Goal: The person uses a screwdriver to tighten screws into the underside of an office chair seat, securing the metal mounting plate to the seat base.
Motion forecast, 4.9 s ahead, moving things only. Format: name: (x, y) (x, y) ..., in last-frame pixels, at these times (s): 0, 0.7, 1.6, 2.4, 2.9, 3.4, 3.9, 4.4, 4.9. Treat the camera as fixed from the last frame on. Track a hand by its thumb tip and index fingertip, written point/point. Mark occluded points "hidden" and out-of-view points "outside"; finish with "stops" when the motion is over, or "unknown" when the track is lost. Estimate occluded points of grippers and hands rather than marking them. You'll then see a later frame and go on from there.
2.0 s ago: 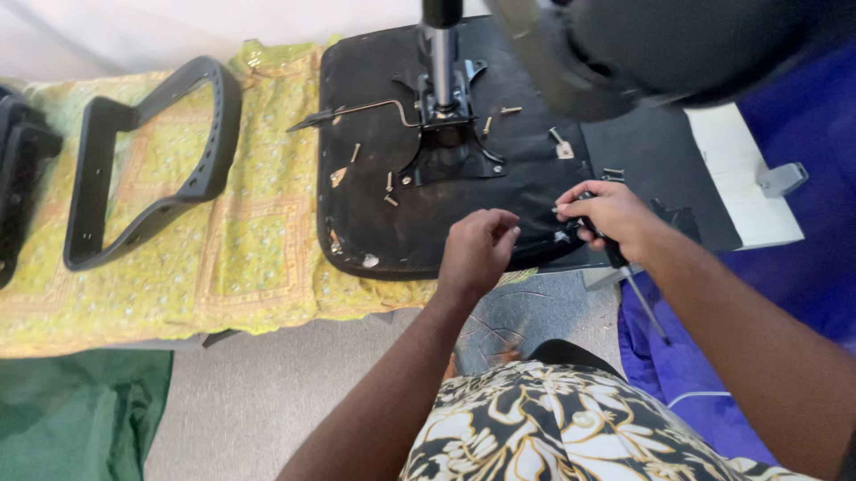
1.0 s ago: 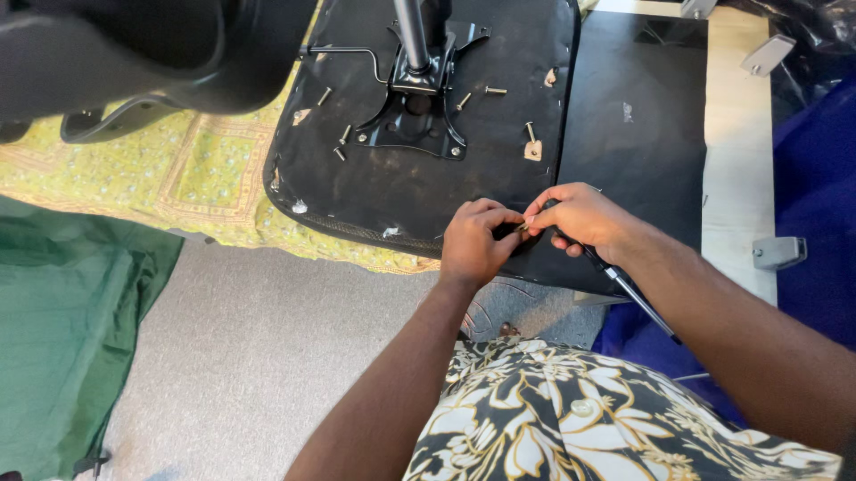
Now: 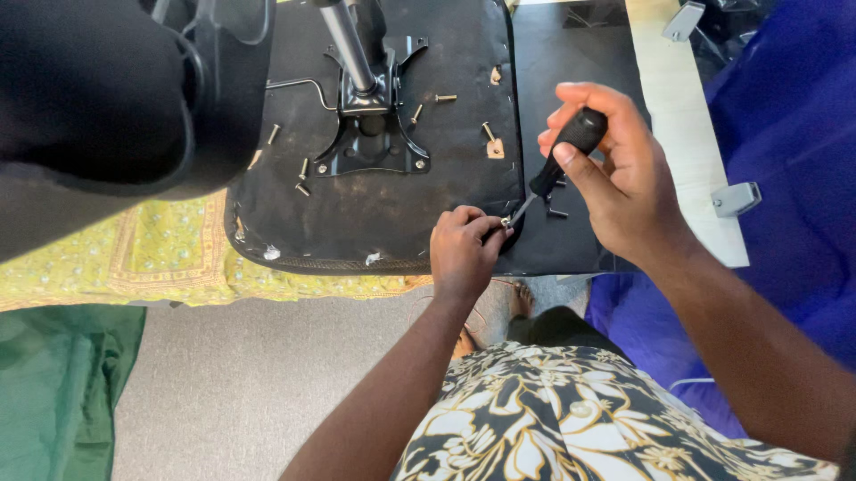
black-handled screwdriver: (551, 171) (555, 172) (531, 177) (529, 187) (525, 185) (520, 179) (521, 186) (519, 175) (532, 181)
right hand: (557, 150)/(561, 92) (562, 156)/(571, 97) (537, 150)/(531, 110) (518, 151)/(535, 127) (529, 149)/(532, 107) (537, 153)/(527, 114) (516, 154)/(524, 116) (538, 141)/(522, 106) (545, 138)/(531, 102)

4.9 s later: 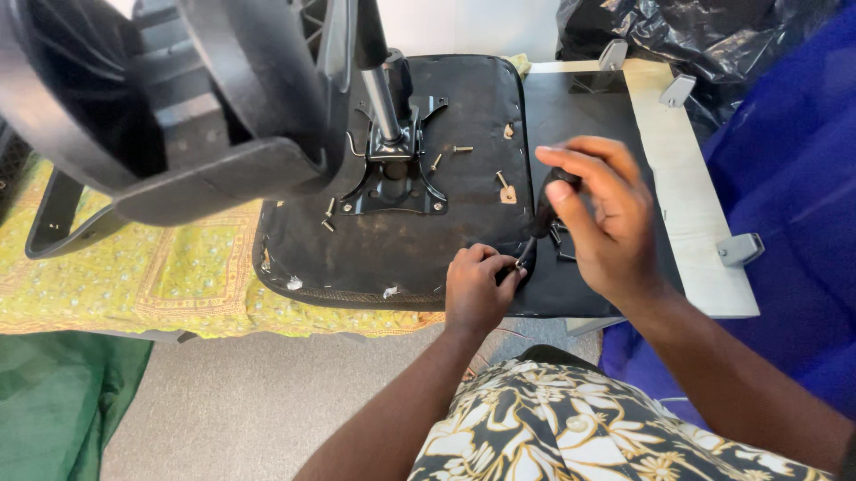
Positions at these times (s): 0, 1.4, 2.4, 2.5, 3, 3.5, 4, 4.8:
right hand: (554, 180)/(542, 149) (562, 193)/(548, 162) (553, 191)/(534, 165) (529, 197)/(526, 162) (554, 192)/(538, 165) (536, 193)/(540, 164) (547, 189)/(541, 152) (555, 181)/(533, 162)

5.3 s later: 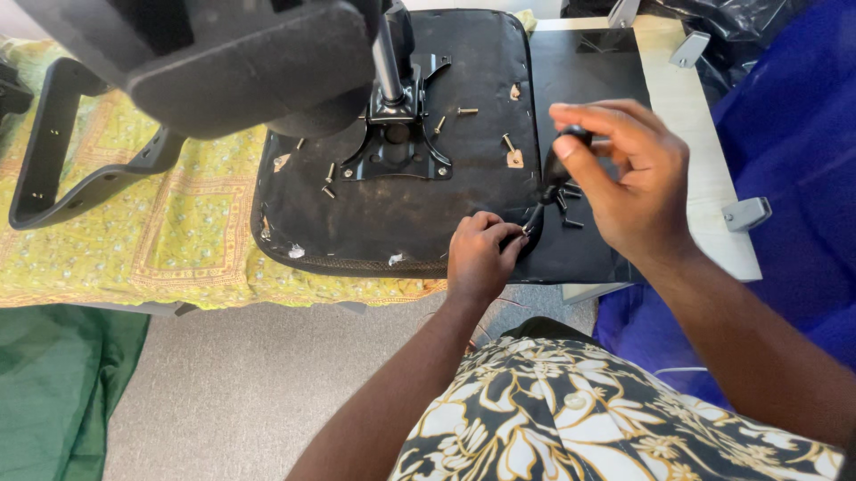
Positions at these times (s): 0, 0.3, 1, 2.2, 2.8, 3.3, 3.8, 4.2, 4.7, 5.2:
right hand: (562, 139)/(556, 112) (560, 141)/(554, 107) (567, 145)/(568, 112) (563, 155)/(559, 128) (559, 158)/(564, 112) (579, 142)/(565, 114) (581, 156)/(568, 128) (587, 142)/(583, 110) (593, 136)/(578, 111) (571, 134)/(569, 106)

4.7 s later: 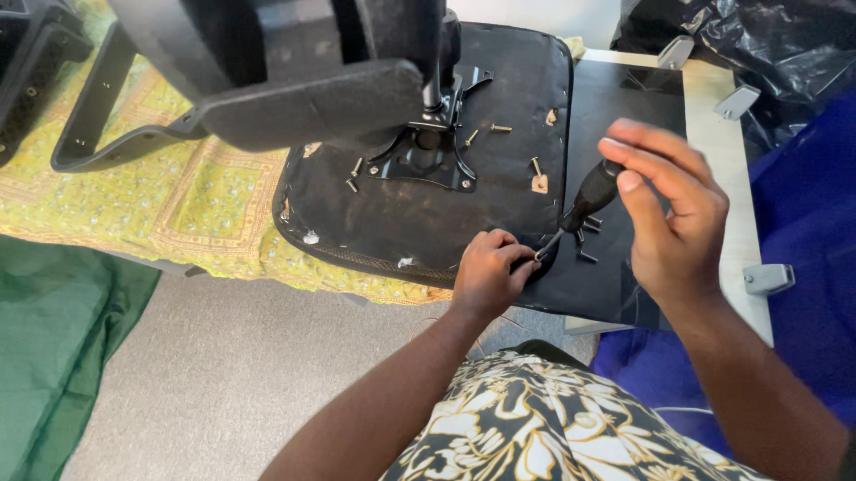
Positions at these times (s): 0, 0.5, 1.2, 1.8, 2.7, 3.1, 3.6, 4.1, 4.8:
right hand: (621, 180)/(611, 152) (600, 174)/(602, 146) (599, 185)/(607, 153) (603, 179)/(611, 151) (604, 171)/(602, 148) (601, 180)/(597, 157) (588, 185)/(603, 148) (612, 181)/(604, 157) (593, 191)/(596, 156)

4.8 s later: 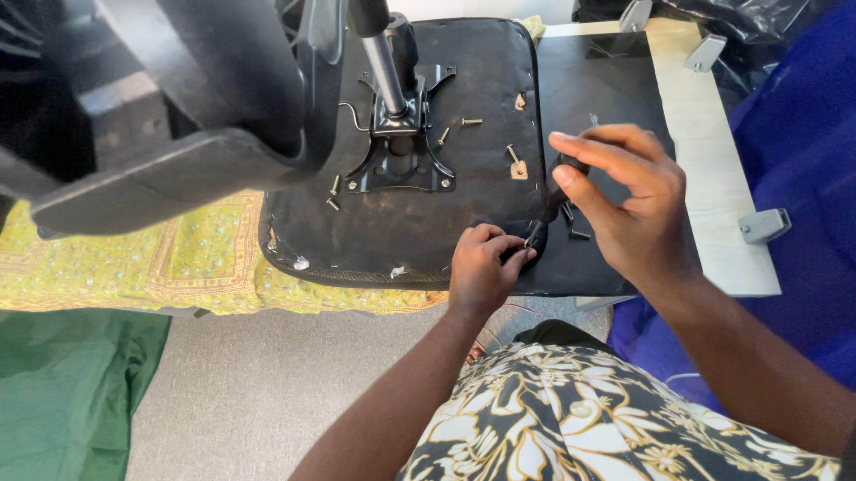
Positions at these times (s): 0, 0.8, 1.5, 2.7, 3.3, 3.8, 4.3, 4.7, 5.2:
black-handled screwdriver: (554, 202) (552, 202) (552, 197) (539, 204) stops
left hand: (531, 253)/(521, 243) (531, 253)/(520, 241) (534, 258)/(512, 185) (531, 254)/(527, 212) stops
right hand: (563, 173)/(560, 138) (582, 170)/(566, 149) (566, 157)/(559, 136) (543, 177)/(542, 142) (557, 175)/(548, 142) (552, 167)/(541, 138) (543, 168)/(533, 135) (538, 173)/(534, 142) (561, 182)/(538, 155)

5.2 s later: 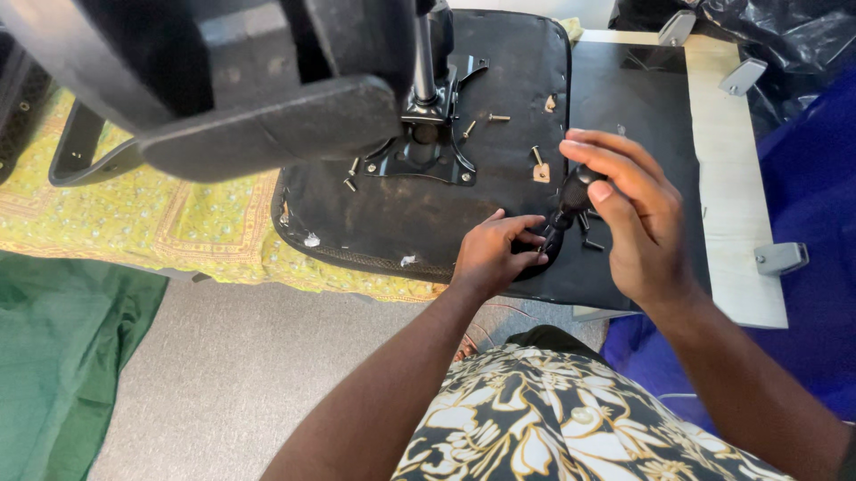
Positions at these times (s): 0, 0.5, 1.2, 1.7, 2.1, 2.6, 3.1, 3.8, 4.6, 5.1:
right hand: (595, 189)/(575, 159) (566, 194)/(569, 162) (569, 191)/(570, 159) (592, 194)/(579, 159) (586, 189)/(576, 155) (569, 186)/(574, 160) (592, 189)/(574, 154) (595, 187)/(576, 156) (588, 178)/(585, 150) (606, 176)/(590, 148)

